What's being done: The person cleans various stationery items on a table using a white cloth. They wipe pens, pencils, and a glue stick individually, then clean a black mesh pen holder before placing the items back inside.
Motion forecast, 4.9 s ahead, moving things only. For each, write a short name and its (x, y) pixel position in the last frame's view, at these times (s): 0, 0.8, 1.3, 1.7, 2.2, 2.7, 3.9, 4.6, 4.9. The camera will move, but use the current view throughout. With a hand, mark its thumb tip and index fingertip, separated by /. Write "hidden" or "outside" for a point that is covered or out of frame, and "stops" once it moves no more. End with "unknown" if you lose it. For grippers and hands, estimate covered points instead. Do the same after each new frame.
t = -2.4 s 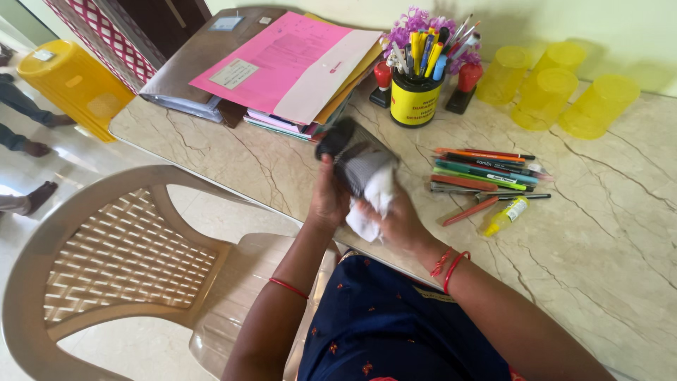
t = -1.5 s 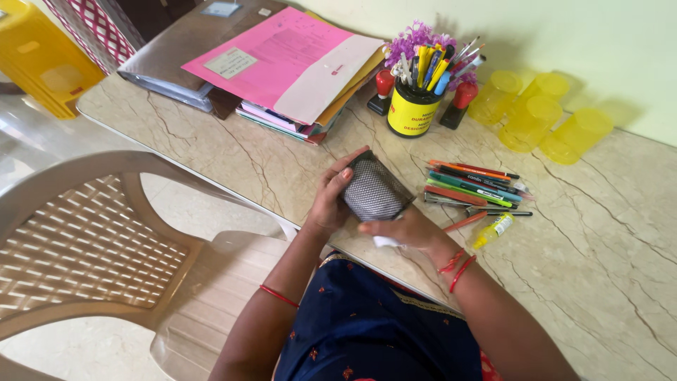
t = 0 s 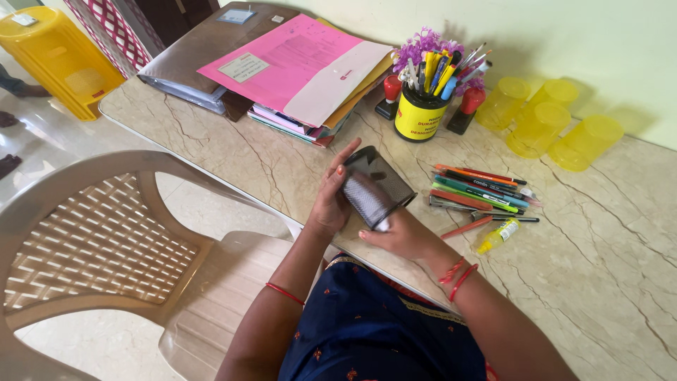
black mesh pen holder: (376, 186) (357, 183) (401, 188) (375, 150) (355, 144) (366, 151) (384, 186) (383, 185) (387, 176)
white cloth: (370, 206) (387, 176) (448, 156) (407, 149) (395, 173) (444, 174) (373, 197) (377, 194) (372, 181)
left hand: (342, 172)/(360, 144) (331, 161)/(354, 151) (371, 209)/(384, 163) (367, 181)/(371, 162) (345, 167)/(369, 166) (381, 182)/(374, 154) (363, 175)/(372, 159) (355, 177)/(370, 166) (362, 176)/(373, 168)
right hand: (362, 234)/(358, 192) (393, 195)/(385, 172) (435, 159)/(438, 150) (393, 193)/(385, 170) (391, 196)/(401, 164) (439, 175)/(448, 154) (360, 230)/(362, 189) (365, 232)/(365, 186) (365, 214)/(368, 175)

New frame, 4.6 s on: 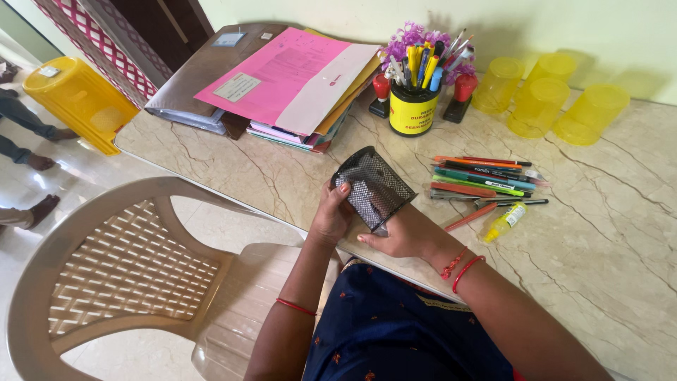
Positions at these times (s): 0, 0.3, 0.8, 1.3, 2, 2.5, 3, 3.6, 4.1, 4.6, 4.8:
black mesh pen holder: (373, 188) (376, 179) (380, 184) (372, 185) (369, 187) (366, 183) (346, 172) (367, 176) (398, 182) (361, 162) (357, 166)
white cloth: (367, 198) (360, 187) (371, 181) (376, 203) (360, 198) (362, 180) (387, 181) (404, 165) (437, 143) (404, 160) (400, 178)
left hand: (345, 184)/(360, 171) (352, 182)/(364, 173) (348, 185)/(358, 168) (344, 186)/(357, 171) (339, 182)/(350, 168) (340, 180)/(355, 168) (316, 173)/(332, 158) (340, 190)/(349, 158) (399, 215)/(369, 162) (376, 200)/(356, 161) (381, 205)/(360, 160)
right hand: (359, 237)/(354, 192) (358, 219)/(356, 181) (358, 227)/(353, 189) (360, 231)/(353, 192) (354, 240)/(351, 193) (366, 220)/(350, 192) (417, 185)/(394, 168) (402, 174)/(398, 153) (426, 152)/(427, 152) (389, 171)/(391, 148) (399, 170)/(387, 173)

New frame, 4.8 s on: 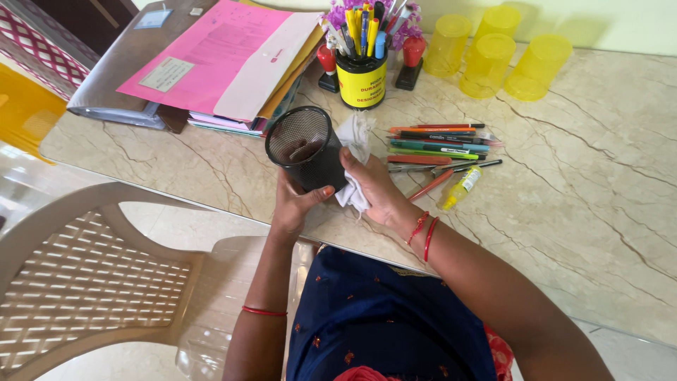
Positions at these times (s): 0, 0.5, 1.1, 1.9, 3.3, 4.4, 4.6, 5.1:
black mesh pen holder: (307, 151) (300, 148) (318, 131) stops
white cloth: (354, 159) (364, 151) (562, 84) (487, 72) (458, 73) (425, 99) (429, 99) (432, 103)
yellow glue bottle: (461, 187) (461, 187) (461, 187) (455, 97) (422, 122) hidden hidden hidden
left hand: (336, 190)/(310, 144) (333, 167)/(295, 141) (331, 167)/(282, 144) (453, 100)/(451, 91) (417, 103)/(426, 96) (387, 91)/(427, 89) (383, 87)/(426, 81) (427, 104)/(426, 87)
right hand: (350, 152)/(341, 155) (346, 153)/(347, 151) (582, 76)/(578, 55) (488, 93)/(489, 78) (459, 122)/(459, 74) (424, 149)/(419, 101) (441, 138)/(425, 108) (445, 130)/(434, 80)

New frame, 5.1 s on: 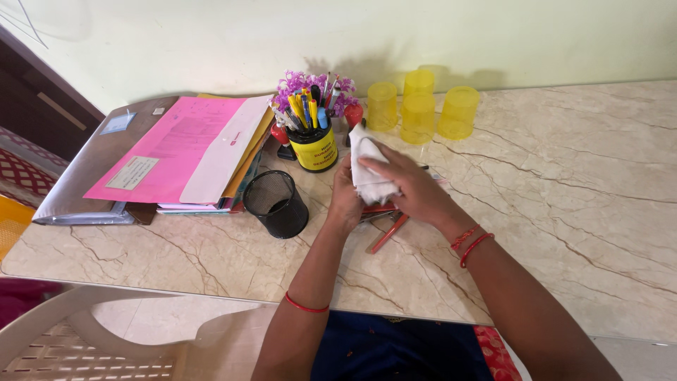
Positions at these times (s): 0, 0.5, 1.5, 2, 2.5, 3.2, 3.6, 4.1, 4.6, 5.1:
white cloth: (370, 168) (400, 178) (418, 165) (367, 170) (402, 181) (404, 169) (419, 169) (433, 157) (426, 160) (422, 163)
yellow glue bottle: hidden (359, 155) (394, 180) (383, 168) (371, 157) (384, 157) (391, 176) (279, 158) (282, 214) (282, 214)
left hand: (370, 166)/(367, 152) (361, 159)/(354, 146) (389, 172)/(395, 166) (366, 171)/(371, 160) (378, 169)/(363, 150) (390, 175)/(381, 158) (391, 184)/(386, 161) (284, 171)/(270, 154) (299, 164)/(300, 158) (380, 231)/(375, 208)
right hand: (387, 188)/(366, 151) (391, 167)/(392, 155) (416, 152)/(417, 146) (387, 199)/(364, 173) (391, 170)/(391, 159) (393, 164)/(402, 148) (411, 152)/(415, 152) (437, 138)/(436, 137) (425, 142)/(430, 146) (417, 148)/(428, 153)

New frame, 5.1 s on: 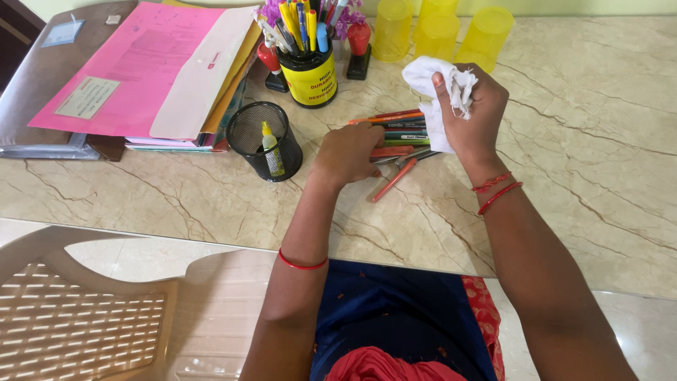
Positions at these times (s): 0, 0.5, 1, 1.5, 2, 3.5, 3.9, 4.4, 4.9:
white cloth: (437, 95) (432, 96) (398, 148) (417, 96) (429, 94) (368, 131) (389, 110) (377, 107) (408, 153)
orange stapler: (389, 158) (384, 121) (357, 107) (363, 120) (369, 129) (345, 93) (378, 92) (353, 89) (399, 102)
left hand: (379, 174)/(375, 147) (377, 133)/(374, 112) (352, 88)/(359, 74) (363, 93)/(373, 83) (368, 104)/(381, 94) (346, 91)/(354, 78) (343, 85)/(382, 65) (356, 93)/(352, 61) (337, 116)/(326, 102)
right hand: (434, 75)/(446, 83) (428, 81)/(437, 83) (370, 145)/(370, 116) (402, 110)/(401, 68) (417, 91)/(424, 71) (382, 155)/(363, 135) (386, 131)/(370, 79) (377, 135)/(361, 93) (381, 134)/(401, 79)

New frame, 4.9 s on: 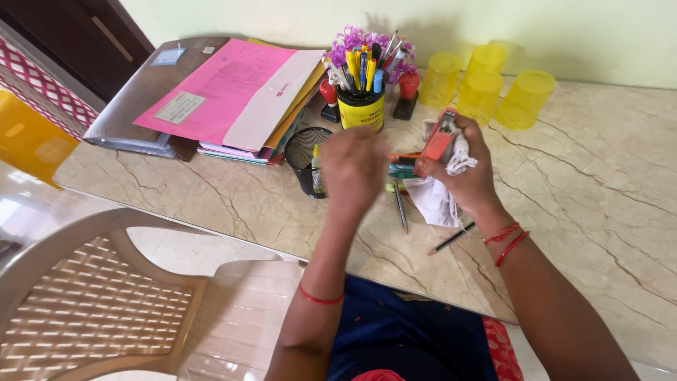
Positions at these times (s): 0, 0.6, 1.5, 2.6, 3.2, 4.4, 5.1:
black mesh pen holder: (309, 162) (314, 159) (322, 168) (325, 151) (319, 153) stops
white cloth: (442, 185) (449, 178) (357, 174) (514, 164) (496, 120) (456, 134) (477, 162)
orange stapler: (439, 140) (453, 133) (329, 131) (321, 139) (322, 150) stops
orange pen with black tip: (406, 156) (406, 156) (406, 156) (406, 156) (453, 142) (436, 144) (447, 148)
left hand: (382, 144)/(376, 132) (356, 147)/(324, 158) (328, 167)/(319, 151) (347, 165)/(338, 132) (407, 157)/(414, 154) (425, 138)/(434, 135) (441, 151)/(432, 132)
right hand: (419, 165)/(443, 121) (439, 152)/(481, 98) (316, 154)/(323, 113) (517, 142)/(525, 118) (497, 139)/(498, 105) (460, 153)/(457, 130) (476, 137)/(488, 123)

